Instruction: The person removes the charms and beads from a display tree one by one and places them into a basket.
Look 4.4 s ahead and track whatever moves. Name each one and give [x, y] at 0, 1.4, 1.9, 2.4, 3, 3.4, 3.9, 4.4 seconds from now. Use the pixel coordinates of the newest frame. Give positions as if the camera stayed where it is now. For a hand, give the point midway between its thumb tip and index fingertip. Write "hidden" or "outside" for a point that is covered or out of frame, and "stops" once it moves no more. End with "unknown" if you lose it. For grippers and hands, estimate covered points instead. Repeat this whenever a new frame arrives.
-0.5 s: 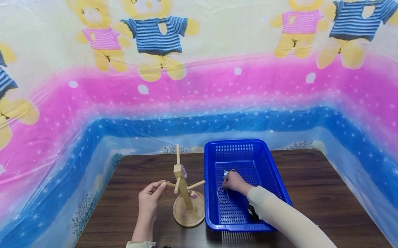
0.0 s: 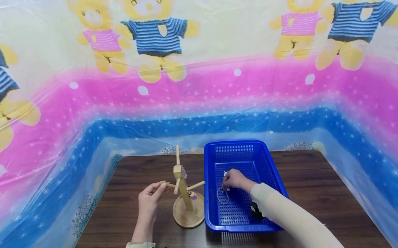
left hand: [164, 180] [164, 180] [164, 180] [164, 178] [166, 172] [169, 169] [173, 167] [175, 167]
right hand: [219, 184] [202, 177] [200, 178] [199, 182] [194, 191] [190, 196] [184, 200] [180, 201]

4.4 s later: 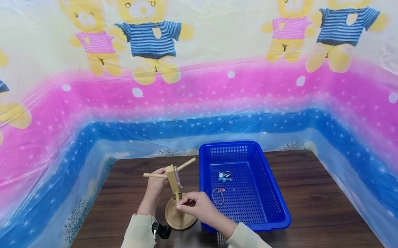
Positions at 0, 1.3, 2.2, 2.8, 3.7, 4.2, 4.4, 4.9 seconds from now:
left hand: [170, 169] [173, 167] [152, 169] stops
right hand: [175, 202] [170, 203] [170, 203] [170, 203] [173, 198] [179, 192] stops

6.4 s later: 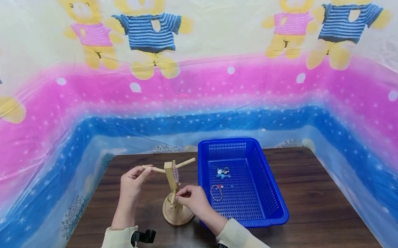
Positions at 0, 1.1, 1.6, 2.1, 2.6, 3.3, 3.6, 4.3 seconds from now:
pink doll keychain: [173, 203] [171, 208] [171, 212] [175, 210] [190, 198] [210, 182] [214, 181] [221, 189]
right hand: [174, 194] [174, 200] [173, 203] [177, 201] [191, 189] [209, 173] [212, 170] [218, 179]

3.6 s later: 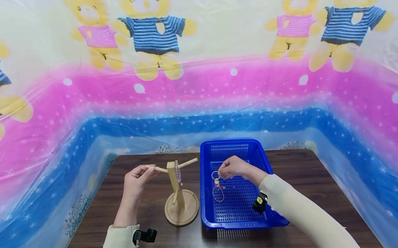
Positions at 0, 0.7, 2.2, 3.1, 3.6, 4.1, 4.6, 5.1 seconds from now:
pink doll keychain: [216, 181] [223, 190] [228, 185] stops
right hand: [214, 171] [220, 180] [227, 175] [228, 177] [228, 177] [228, 177] [229, 175] [226, 167]

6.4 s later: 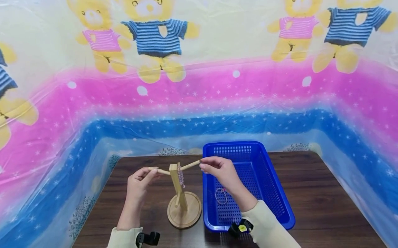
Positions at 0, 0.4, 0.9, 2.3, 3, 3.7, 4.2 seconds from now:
left hand: [156, 167] [156, 167] [155, 165] [163, 155] [171, 154] [176, 153] [170, 151]
right hand: [197, 161] [195, 160] [193, 164] [181, 179] [174, 183] [169, 184] [169, 185]

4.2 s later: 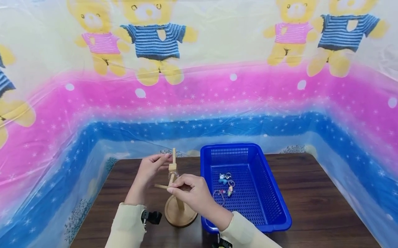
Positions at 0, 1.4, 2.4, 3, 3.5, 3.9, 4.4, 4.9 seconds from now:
left hand: [168, 153] [159, 182] stops
right hand: [168, 186] [168, 185] [177, 170] [174, 173] stops

